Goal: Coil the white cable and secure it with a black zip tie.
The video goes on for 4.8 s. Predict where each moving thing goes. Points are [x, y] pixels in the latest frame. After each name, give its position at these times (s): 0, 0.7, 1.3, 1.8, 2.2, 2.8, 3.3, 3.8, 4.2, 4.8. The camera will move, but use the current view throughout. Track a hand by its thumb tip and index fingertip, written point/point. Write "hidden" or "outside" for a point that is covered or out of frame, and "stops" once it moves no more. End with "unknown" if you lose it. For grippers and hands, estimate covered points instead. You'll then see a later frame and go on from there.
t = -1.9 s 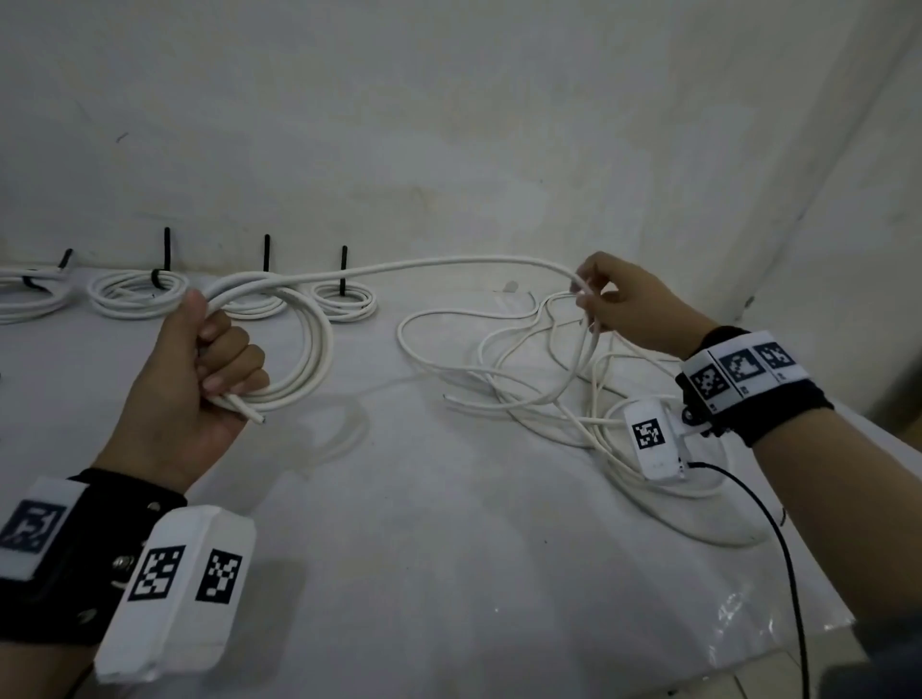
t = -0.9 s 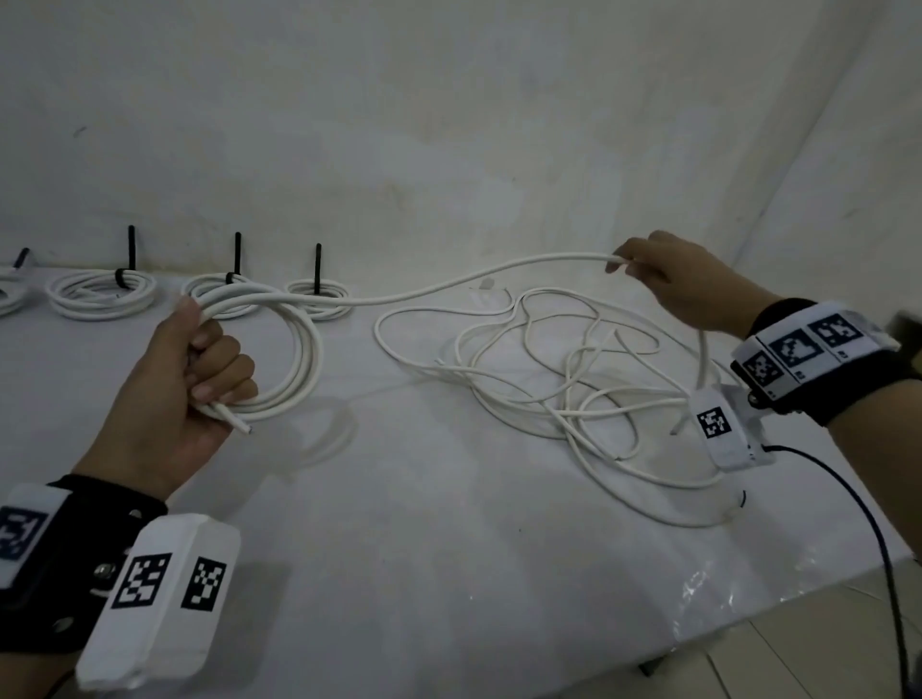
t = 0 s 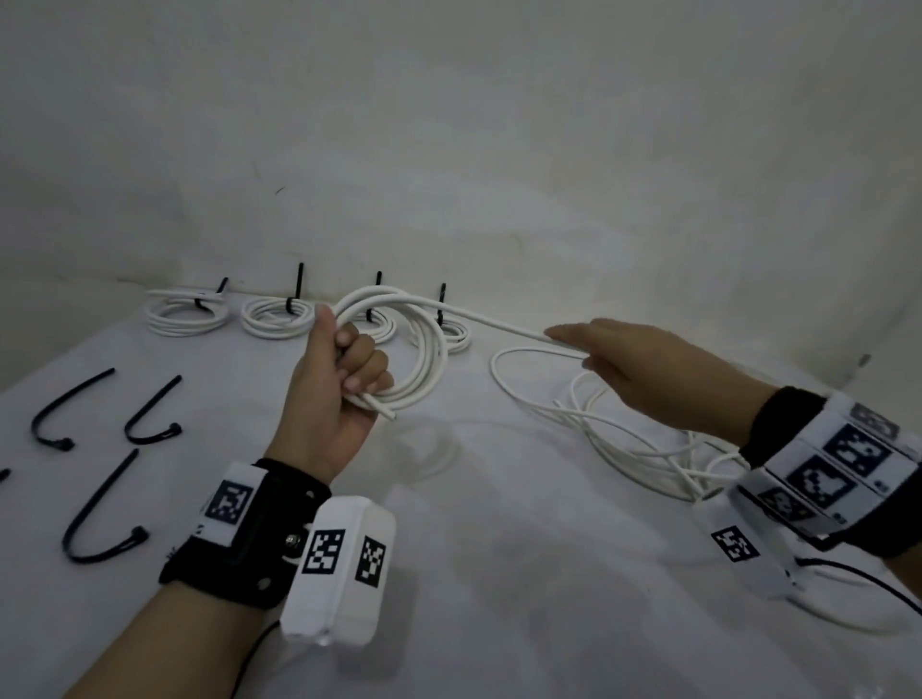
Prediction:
white cable: [425, 346] [445, 367] [474, 420] [456, 409] [461, 409] [468, 412] [434, 352] [423, 359] [437, 368] [467, 428]
left hand: [319, 305]/[340, 344] [367, 312]/[383, 355] [413, 329]/[453, 381] [435, 374]/[402, 386] [441, 354]/[445, 343] [436, 341]/[431, 386] [351, 310]/[367, 351] [339, 314]/[355, 352] [370, 325]/[380, 362] [428, 348]/[464, 430]
right hand: [586, 358]/[547, 332] [487, 430]/[483, 438] [439, 345]/[454, 339] [444, 355]/[418, 305] [484, 355]/[443, 325] [466, 355]/[440, 329] [560, 372]/[543, 349] [558, 431]/[510, 413] [473, 445]/[480, 472] [427, 441]/[445, 427]

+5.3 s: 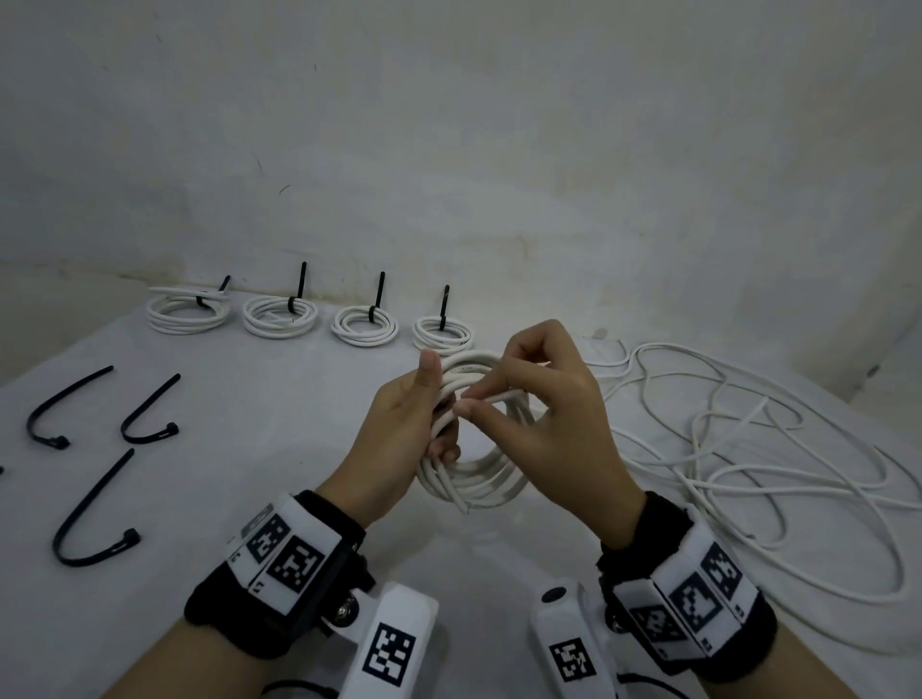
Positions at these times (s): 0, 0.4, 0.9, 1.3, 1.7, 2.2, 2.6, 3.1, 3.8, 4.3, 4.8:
white cable: [478, 429] [470, 430] [457, 414] [462, 421] [461, 416] [462, 424] [466, 432] [469, 420] [456, 421] [455, 395] [458, 405]
left hand: [435, 347]/[466, 410] [486, 368]/[486, 390] [476, 388]/[456, 384] [470, 379]/[466, 384] [450, 388]/[449, 382] [464, 389]/[465, 377] [467, 387]/[459, 400] [447, 371]/[474, 378] [437, 378]/[445, 376] [430, 347]/[448, 335] [434, 360]/[457, 353]
right hand: [458, 402]/[471, 396] [476, 385]/[495, 378] [495, 373]/[488, 380] [485, 399]/[489, 348] [464, 377]/[473, 335] [467, 360]/[465, 339] [472, 376]/[440, 337] [479, 353]/[453, 331] [471, 360]/[439, 329] [487, 338]/[462, 308] [463, 351]/[459, 322]

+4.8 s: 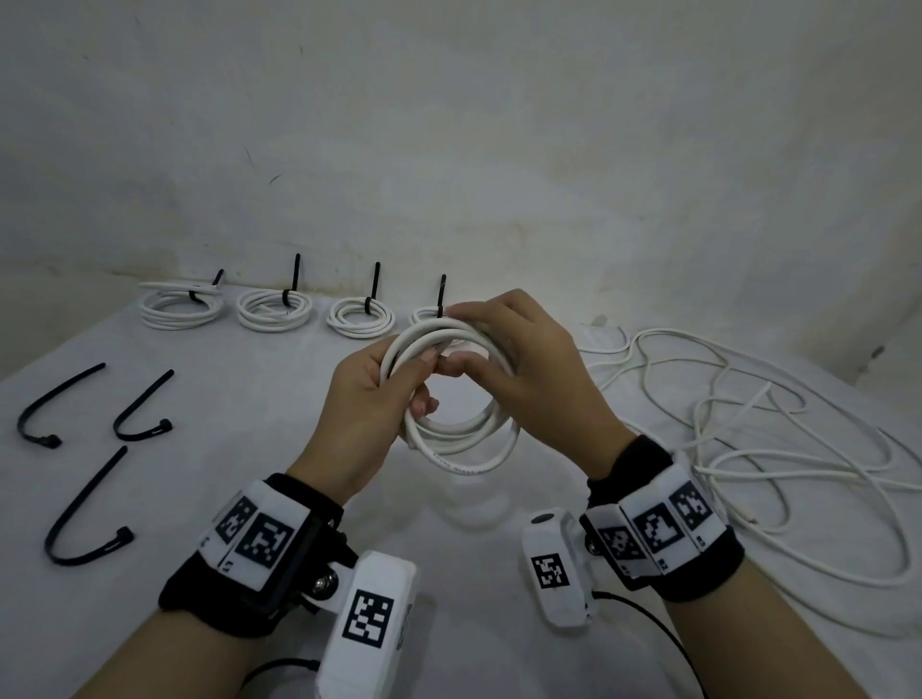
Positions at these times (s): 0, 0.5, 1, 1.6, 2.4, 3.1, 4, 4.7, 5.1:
white cable: [452, 395] [476, 411] [458, 405] [442, 415] [473, 395] [468, 393] [461, 394] [482, 381] [483, 380]
left hand: [427, 349]/[450, 342] [451, 373]/[471, 382] [427, 362]/[443, 382] [426, 340]/[454, 375] [422, 400]/[441, 336] [426, 422]/[444, 337] [445, 403]/[406, 353] [445, 380]/[435, 369] [445, 366]/[454, 372]
right hand: [456, 340]/[452, 311] [496, 314]/[484, 329] [455, 366]/[489, 307] [447, 360]/[489, 345] [496, 345]/[498, 346] [496, 347]/[496, 347] [491, 340]/[498, 349] [509, 332]/[519, 347] [512, 332]/[526, 344]

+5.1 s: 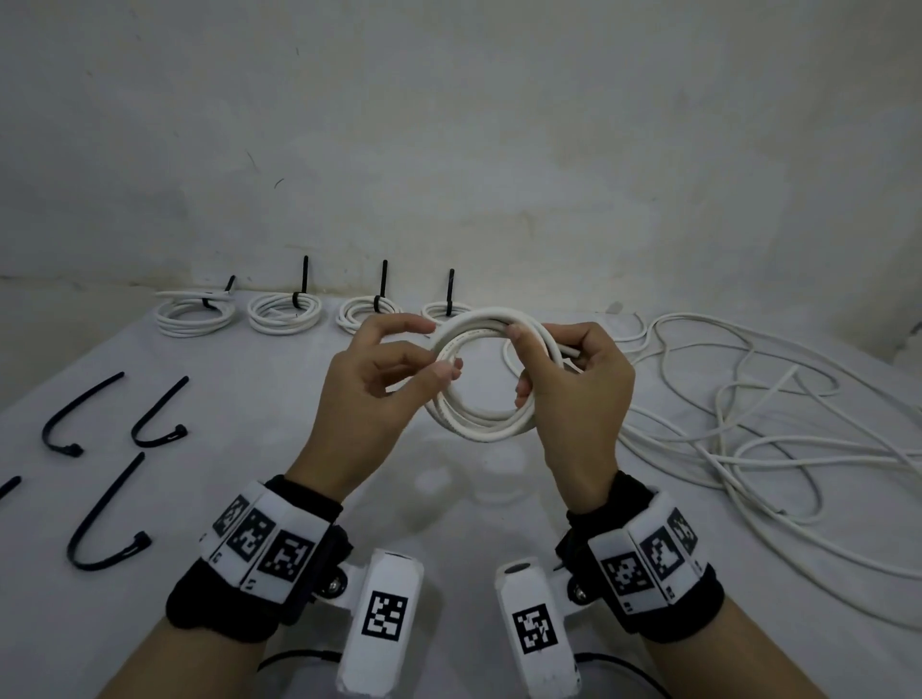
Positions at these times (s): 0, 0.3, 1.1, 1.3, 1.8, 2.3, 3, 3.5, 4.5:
white cable: [487, 375] [485, 367] [470, 363] [467, 363] [450, 346] [437, 369] [417, 374] [436, 389] [436, 403]
black zip tie: [81, 525] [81, 525] [81, 525] [81, 525] [81, 525] [81, 525] [81, 525] [81, 525] [104, 473]
left hand: [446, 361]/[457, 367] [425, 352]/[450, 350] [422, 334]/[413, 322] [416, 332]/[410, 332] [409, 315]/[387, 311] [374, 299]/[413, 359] [364, 304]/[387, 364] [401, 318]/[414, 376] [124, 483]/[113, 496]
right hand: [516, 323]/[531, 336] [519, 321]/[529, 342] [505, 327]/[510, 349] [505, 326]/[499, 342] [474, 288]/[468, 306] [457, 315]/[443, 309] [429, 320]/[417, 342] [464, 303]/[472, 372] [473, 317]/[473, 379]

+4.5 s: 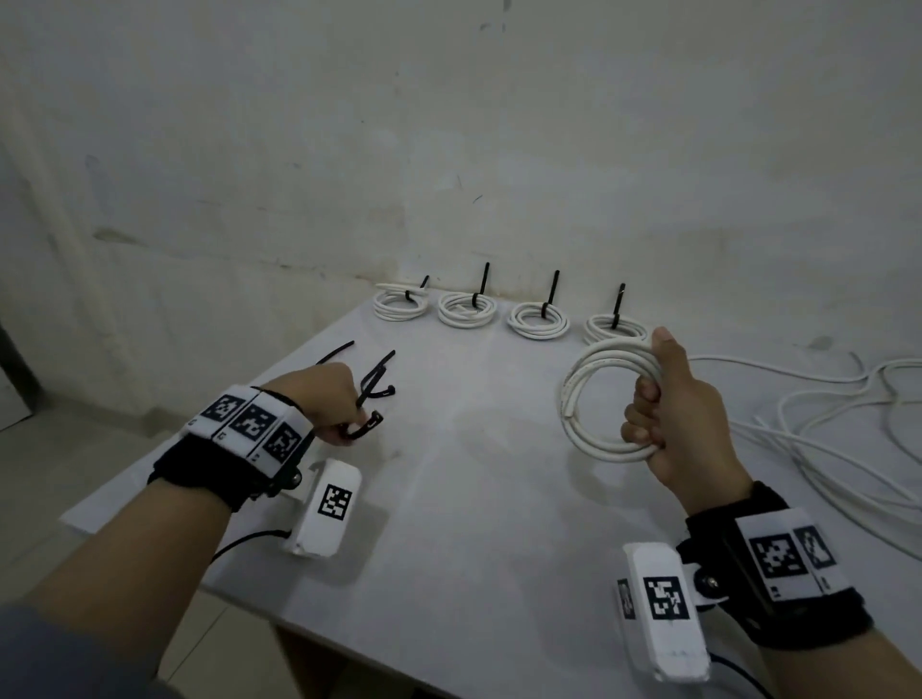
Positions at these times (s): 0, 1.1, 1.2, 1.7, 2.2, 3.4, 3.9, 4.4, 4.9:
white cable: [612, 401] [646, 399] [658, 395] [627, 401] [622, 403] [622, 427] [626, 429] [621, 433] [610, 448]
black zip tie: [363, 404] [638, 382] [652, 374] [670, 309] [650, 307] [649, 358] [653, 357] [652, 359] [660, 366]
left hand: [361, 418]/[356, 425] [608, 403]/[639, 377] [634, 402]/[658, 379] [659, 364]/[641, 328] [642, 343]/[625, 334] [645, 362]/[636, 351] [653, 363]/[642, 344] [658, 371]/[635, 360] [659, 401]/[627, 390]
right hand: [661, 326]/[654, 384] [678, 328]/[703, 389] [688, 325]/[695, 379] [666, 324]/[652, 360] [653, 331]/[629, 360] [643, 364]/[647, 352] [653, 361]/[645, 353] [641, 354]/[651, 354] [658, 344]/[664, 348]

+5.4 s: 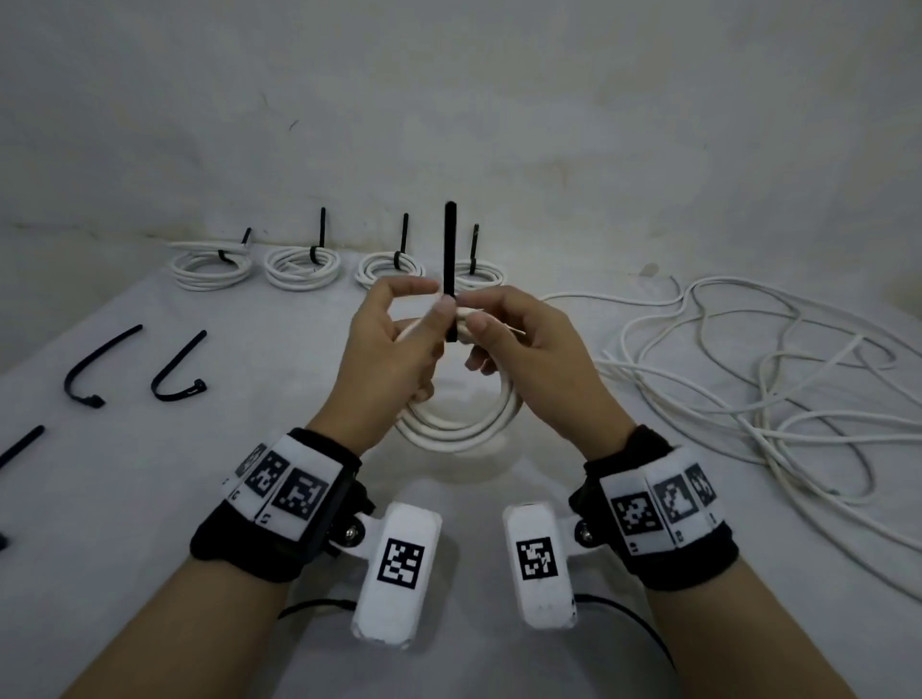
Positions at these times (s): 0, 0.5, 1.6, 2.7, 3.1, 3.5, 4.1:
white cable: [458, 383] [457, 339] [371, 299] [473, 331] [474, 332] [466, 331] [456, 330]
black zip tie: [449, 274] [459, 237] [379, 231] [472, 289] [473, 290] [476, 287] [475, 282]
left hand: [444, 289]/[439, 291] [379, 265]/[442, 315] [327, 257]/[356, 280] [492, 327]/[450, 303] [483, 343]/[455, 301] [458, 344]/[446, 324] [430, 343]/[445, 325]
right hand: [463, 316]/[455, 307] [480, 289]/[469, 298] [450, 365]/[449, 351] [475, 376]/[501, 341] [476, 377]/[497, 345] [485, 359]/[477, 331] [481, 348]/[467, 331]

